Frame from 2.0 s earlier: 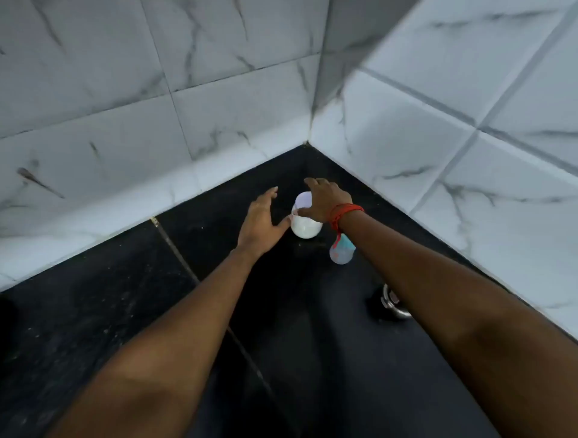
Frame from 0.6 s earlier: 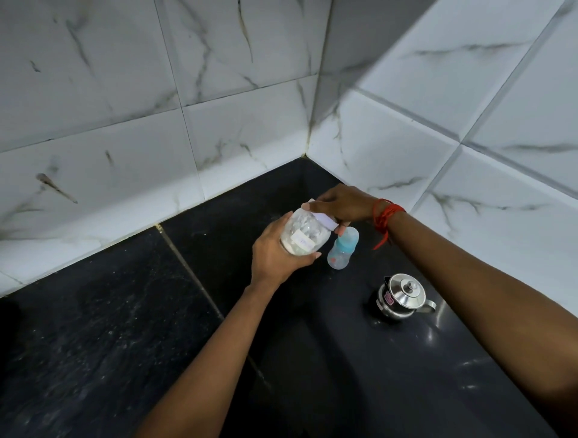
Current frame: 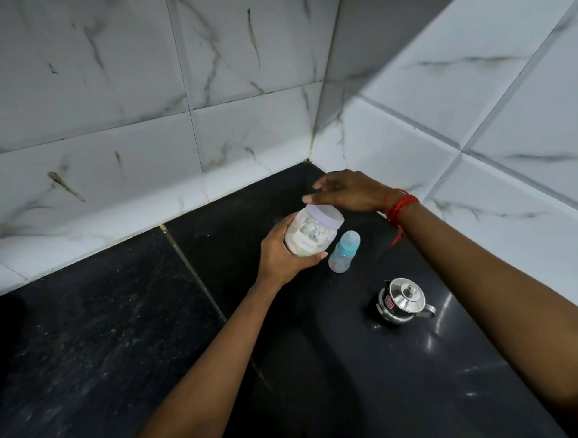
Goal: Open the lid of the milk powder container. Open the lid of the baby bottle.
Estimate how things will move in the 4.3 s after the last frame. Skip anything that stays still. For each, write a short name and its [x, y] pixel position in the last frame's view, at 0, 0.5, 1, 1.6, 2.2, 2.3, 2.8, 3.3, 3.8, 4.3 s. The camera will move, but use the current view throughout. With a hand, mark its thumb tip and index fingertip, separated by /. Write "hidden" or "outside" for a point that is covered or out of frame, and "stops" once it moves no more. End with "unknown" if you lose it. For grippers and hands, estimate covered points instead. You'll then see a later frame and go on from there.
clear milk powder jar: [309, 234] [302, 240] [292, 258] [291, 255] stops
lavender jar lid: [325, 215] [317, 217] [307, 217] [308, 235] stops
translucent baby bottle: [340, 260] [340, 260] [340, 260] [340, 260] [338, 265] [334, 270] [339, 282] [347, 286] [332, 277] [331, 272]
clear bottle cap: [350, 239] [350, 239] hidden hidden [354, 243] [358, 245] [366, 257] [372, 250] [357, 255] [357, 264]
blue bottle ring with nipple: [348, 247] [348, 247] [348, 247] [348, 247] [348, 249] [349, 253] [355, 265] [358, 260] [339, 251] [337, 246]
left hand: [324, 255]/[300, 218] [320, 259]/[292, 222] [304, 277]/[282, 246] [298, 278]/[272, 249] [331, 289]/[320, 264] [340, 288]/[322, 250] [347, 292]/[339, 265] [349, 293]/[345, 270] [338, 282]/[330, 258] [338, 276]/[327, 256]
right hand: [306, 197]/[317, 201] [305, 225]/[313, 211] [309, 232]/[309, 204] [309, 226]/[318, 209] [343, 256]/[347, 240] [345, 257]/[348, 243] [351, 259]/[354, 254] [371, 259]/[358, 243] [356, 259]/[351, 251] [361, 235]/[357, 232]

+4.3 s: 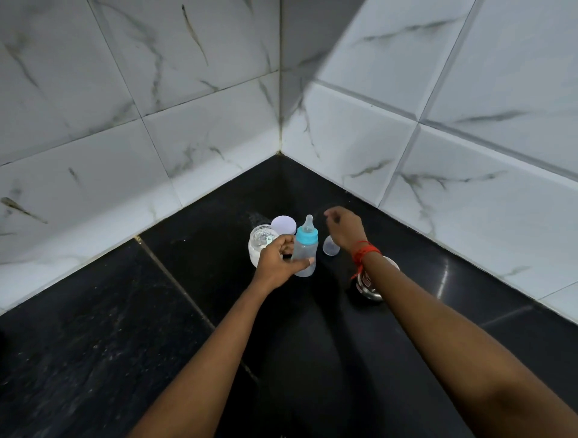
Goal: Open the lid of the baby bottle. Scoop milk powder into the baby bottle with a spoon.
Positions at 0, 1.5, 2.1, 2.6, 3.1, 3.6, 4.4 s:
clear milk powder jar: [262, 246] [262, 246] [262, 246] [262, 246] [262, 246] [267, 245] [274, 255]
translucent baby bottle: [304, 259] [309, 259] [313, 268] [310, 270] stops
blue bottle ring with nipple: [307, 233] [324, 239] [327, 227] [311, 229] [307, 242] stops
left hand: [311, 262]/[299, 244] [327, 271]/[316, 248] [324, 285]/[314, 258] [321, 286]/[313, 261] [293, 283]/[280, 268] [283, 265]/[258, 231] [291, 279]/[275, 234]
right hand: [331, 218]/[327, 216] [325, 250]/[323, 228] [327, 239]/[325, 219] [314, 236]/[313, 221] [308, 242]/[307, 226] [301, 219]/[294, 216] [295, 244]/[294, 250]

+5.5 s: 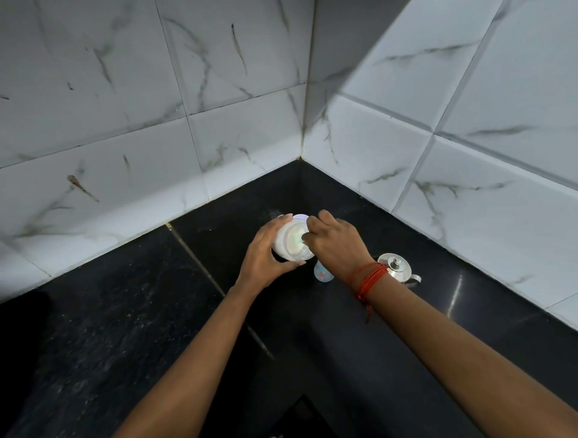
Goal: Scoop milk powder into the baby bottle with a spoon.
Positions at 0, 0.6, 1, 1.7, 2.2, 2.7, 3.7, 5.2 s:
clear milk powder jar: [292, 242] [294, 248] [287, 249] stops
translucent baby bottle: [323, 272] [323, 272] [323, 272] [323, 272] [325, 262] [329, 258] [335, 252] [323, 272]
pale green measuring scoop: [299, 238] [299, 243] [310, 234] [330, 231] [349, 239] [351, 243] [354, 236] hidden
left hand: [307, 262]/[291, 218] [305, 272]/[292, 228] [302, 268]/[282, 232] [303, 271]/[278, 256] [341, 273]/[332, 254] [346, 268]/[327, 250] [352, 263]/[335, 245] [331, 284]/[321, 264]
right hand: [326, 254]/[323, 256] [309, 234]/[313, 245] [328, 230]/[330, 240] [352, 232]/[352, 240] [372, 240]/[369, 250] [377, 241]/[371, 250] [378, 241]/[372, 238] [309, 210]/[313, 216]

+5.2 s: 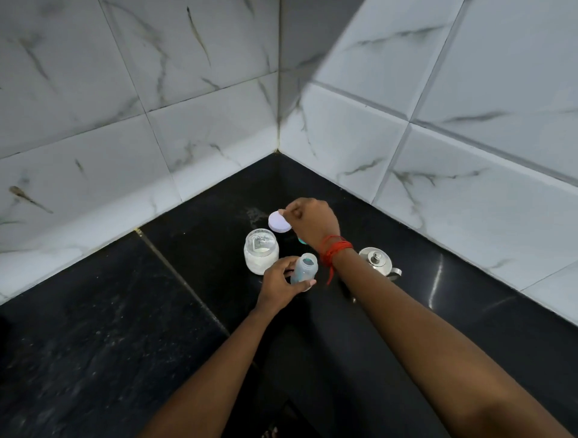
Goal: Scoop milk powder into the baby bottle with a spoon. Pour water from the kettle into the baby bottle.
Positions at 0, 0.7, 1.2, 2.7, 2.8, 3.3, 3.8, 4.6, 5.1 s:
translucent baby bottle: [304, 270] [327, 268] [327, 258] [342, 273] [344, 274] [341, 276] [333, 269] [356, 272] [353, 269]
small steel kettle: [374, 266] [373, 272] [383, 260] [384, 253] [386, 253] [389, 256] [392, 256] [406, 253] [413, 254]
left hand: [312, 284]/[300, 264] [332, 280]/[323, 259] [333, 269]/[323, 248] [350, 285]/[338, 261] [351, 286]/[340, 262] [349, 289]/[336, 266] [343, 284]/[330, 261] [361, 283]/[352, 258] [360, 282]/[346, 257]
right hand: [283, 209]/[288, 216] [387, 267]/[390, 284] [392, 251]/[398, 263] [373, 227]/[392, 237] [374, 228]/[393, 238] [377, 231]/[395, 240] [379, 232]/[396, 241] [390, 229]/[407, 239] [394, 228]/[415, 238]

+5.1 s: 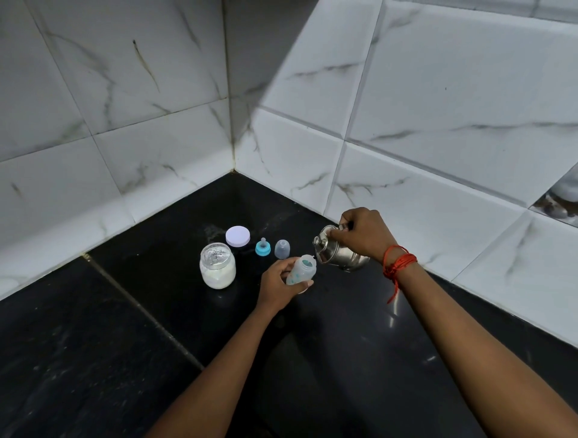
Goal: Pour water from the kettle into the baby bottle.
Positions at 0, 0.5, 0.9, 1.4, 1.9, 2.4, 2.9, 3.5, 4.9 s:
small steel kettle: [340, 247] [347, 238] [350, 233] [353, 233] [355, 231] [356, 230] [358, 229] [358, 230] [356, 244]
right hand: [332, 230]/[347, 237] [335, 219]/[352, 225] [338, 213]/[353, 217] [341, 213]/[354, 217] [343, 211]/[355, 214] [342, 210]/[357, 213] [344, 208]/[360, 212] [344, 210]/[359, 213] [344, 223]/[359, 228]

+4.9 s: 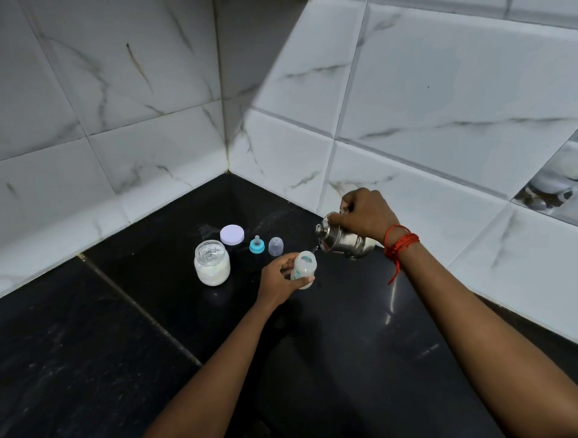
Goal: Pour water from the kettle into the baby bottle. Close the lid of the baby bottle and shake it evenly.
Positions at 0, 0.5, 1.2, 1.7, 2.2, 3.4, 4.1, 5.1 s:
translucent baby bottle: [303, 269] [302, 267] [279, 278] [276, 275] [268, 271] stops
blue bottle ring with nipple: [256, 245] [256, 245] [256, 245] [256, 245] [256, 245] [269, 254] [267, 257] [268, 259]
small steel kettle: [345, 238] [343, 249] [335, 285] [334, 280] stops
left hand: [310, 281]/[299, 258] [307, 279]/[296, 256] [286, 290]/[277, 267] [284, 285]/[272, 264] [269, 286]/[262, 265] stops
right hand: [333, 217]/[347, 221] [348, 226]/[366, 238] [349, 277]/[359, 289] [338, 251]/[345, 255] [273, 239]/[265, 224] [276, 256]/[261, 245] [259, 262]/[278, 253] [264, 269]/[267, 252]

